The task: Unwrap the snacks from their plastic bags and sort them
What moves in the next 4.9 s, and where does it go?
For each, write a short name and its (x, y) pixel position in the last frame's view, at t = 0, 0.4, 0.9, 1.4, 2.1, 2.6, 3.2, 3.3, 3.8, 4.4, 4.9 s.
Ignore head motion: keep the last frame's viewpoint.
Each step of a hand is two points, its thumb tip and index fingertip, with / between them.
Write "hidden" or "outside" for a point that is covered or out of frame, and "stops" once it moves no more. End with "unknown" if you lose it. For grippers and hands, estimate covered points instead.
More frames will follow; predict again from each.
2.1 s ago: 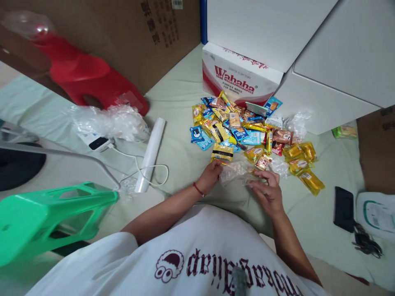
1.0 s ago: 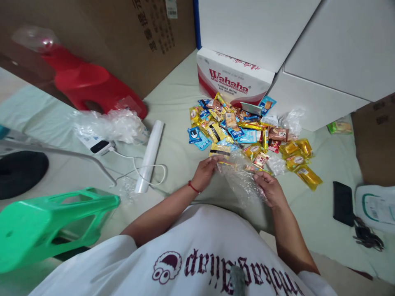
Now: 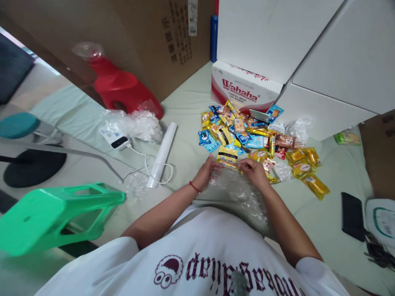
clear plastic wrap sheet: (238, 187) (246, 189) (246, 181) (248, 193) (258, 189) (257, 189) (254, 187) (254, 188) (244, 193) (243, 183) (245, 182)
white and brown snack packet: (277, 127) (277, 127) (277, 127) (277, 127) (277, 127) (277, 129) (288, 126) (288, 139) (243, 184) stops
left hand: (212, 154)/(222, 169) (237, 179)/(242, 168) (235, 170)/(230, 171) (223, 166)/(222, 161) (236, 181)/(243, 180) (239, 189)/(245, 179) (239, 187)/(245, 178) (237, 183)/(244, 174) (226, 178)/(235, 176) (219, 184)/(217, 188) (219, 181)/(219, 183)
right hand: (238, 165)/(238, 167) (241, 165)/(243, 167) (260, 176)/(263, 177) (281, 178)/(284, 179) (221, 206)/(215, 196) (288, 133)/(285, 130) (288, 132)/(292, 123) (290, 147)/(290, 134) (255, 196)/(252, 182) (267, 199)/(264, 204) (273, 177)/(270, 182)

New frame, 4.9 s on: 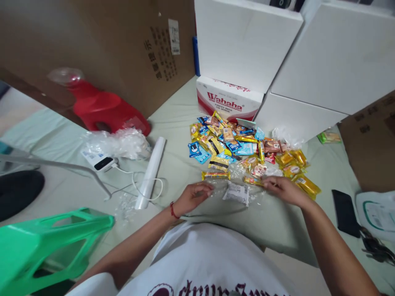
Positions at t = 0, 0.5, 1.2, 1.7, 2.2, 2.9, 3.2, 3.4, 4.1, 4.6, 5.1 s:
clear plastic wrap sheet: (238, 191) (227, 198) (231, 194) (232, 186) (232, 186) (237, 181) (240, 182) (240, 183) (229, 183) (232, 184) (228, 186)
white and brown snack packet: (237, 193) (232, 190) (232, 190) (232, 190) (237, 186) (239, 184) (241, 184) (241, 185) (234, 183) stops
yellow and black snack packet: (223, 157) (220, 157) (238, 173) (232, 196) (235, 193) (242, 193) (242, 193) (242, 194) hidden hidden (226, 194)
left hand: (211, 193)/(212, 195) (210, 210)/(212, 214) (210, 204)/(213, 205) (215, 187)/(216, 192) (215, 179)/(215, 186) (238, 200)/(243, 191) (235, 194)/(240, 190) (235, 195)/(240, 190) (223, 195)/(231, 196) (229, 183)/(234, 159) (209, 205)/(216, 206)
right hand: (264, 182)/(263, 187) (209, 173)/(209, 171) (239, 180)/(237, 174) (234, 219)/(235, 191) (249, 190)/(248, 195) (245, 184)/(248, 190) (238, 163)/(240, 159) (236, 168)/(237, 167) (240, 197)/(224, 191) (235, 197)/(224, 194) (235, 200)/(227, 189)

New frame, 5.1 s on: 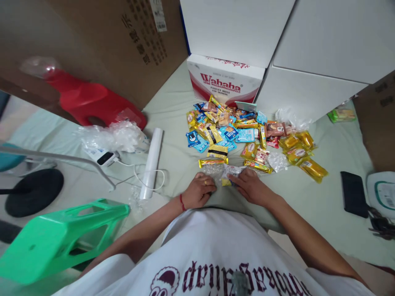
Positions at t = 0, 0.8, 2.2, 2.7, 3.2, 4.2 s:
clear plastic wrap sheet: (230, 173) (234, 172) (252, 179) (346, 145) (342, 120) (348, 125)
clear plastic wrap sheet: (278, 160) (278, 160) (278, 160) (278, 160) (278, 160) (244, 170)
white and brown snack packet: (233, 172) (235, 171) (252, 179) (346, 145) (342, 120) (348, 125)
left hand: (211, 193)/(218, 194) (227, 177)/(227, 180) (242, 195)/(251, 192) (197, 179)/(201, 177) (198, 180)/(200, 178) (222, 162)/(226, 166)
right hand: (237, 187)/(228, 177) (235, 186)/(228, 179) (260, 180)/(255, 173) (347, 142)/(350, 143) (350, 117)/(350, 116) (247, 169)/(245, 168)

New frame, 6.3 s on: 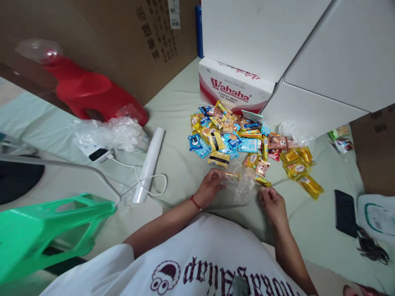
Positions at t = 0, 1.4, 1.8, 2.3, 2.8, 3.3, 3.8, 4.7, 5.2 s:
clear plastic wrap sheet: (239, 183) (234, 194) (242, 201) (247, 192) (251, 193) (245, 199) (238, 203) stops
left hand: (224, 175)/(220, 178) (210, 180)/(208, 173) (234, 206)/(238, 209) (226, 197)/(230, 189) (227, 185)/(228, 176) (229, 181)/(234, 179) (226, 188)/(231, 176) stops
right hand: (259, 188)/(259, 193) (258, 193)/(259, 195) (259, 194)/(258, 196) (271, 175)/(270, 178) (234, 214)/(229, 209) (209, 212)/(208, 213) (266, 187)/(261, 184) (253, 147)/(252, 143) (226, 145)/(235, 137)

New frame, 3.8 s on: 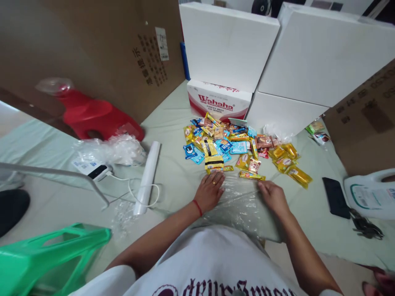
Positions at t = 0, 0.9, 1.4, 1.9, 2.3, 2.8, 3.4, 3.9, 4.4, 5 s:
clear plastic wrap sheet: (238, 204) (236, 202) (234, 201) (234, 198) (230, 200) (231, 201) (229, 205) (224, 203) (225, 200) (227, 189)
blue biscuit packet: (224, 146) (224, 146) (220, 146) (228, 149) (222, 151) (223, 152) (234, 181) (225, 187) (229, 189) (229, 189)
left hand: (224, 189)/(227, 177) (223, 189)/(227, 179) (223, 189)/(226, 179) (222, 189)/(226, 180) (222, 189)/(226, 180) (221, 188)/(225, 180) (220, 185)/(225, 178) (212, 180)/(222, 172) (198, 214)/(215, 198) (203, 178)/(201, 185)
right hand: (260, 182)/(255, 181) (243, 148)/(242, 145) (219, 149)/(227, 142) (225, 156)/(231, 148) (221, 161)/(228, 150) (224, 160)/(228, 148) (236, 188)/(229, 169) (226, 199)/(224, 180) (249, 230)/(241, 221) (250, 188)/(253, 195)

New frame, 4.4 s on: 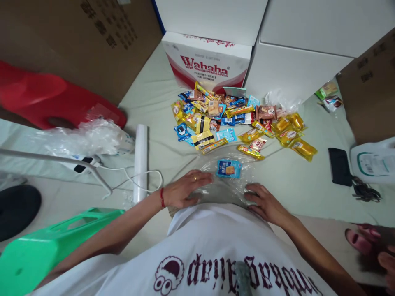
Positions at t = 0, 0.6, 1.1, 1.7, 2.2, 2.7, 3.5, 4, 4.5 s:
clear plastic wrap sheet: (225, 181) (227, 169) (231, 168) (229, 167) (231, 166) (232, 166) (222, 170) (231, 168) (233, 172)
left hand: (199, 197)/(215, 181) (201, 160)/(200, 168) (205, 168)/(213, 165) (226, 172)/(230, 167) (224, 174)/(231, 167) (226, 173)/(230, 168) (203, 163)/(201, 157) (228, 168)/(230, 172) (231, 170)/(222, 163)
right hand: (251, 206)/(243, 199) (252, 166)/(255, 173) (235, 154)/(233, 150) (233, 156)/(233, 158) (235, 153)/(235, 154) (231, 150)/(231, 149) (231, 184)/(223, 178) (234, 184)/(228, 181) (244, 177)/(243, 179)

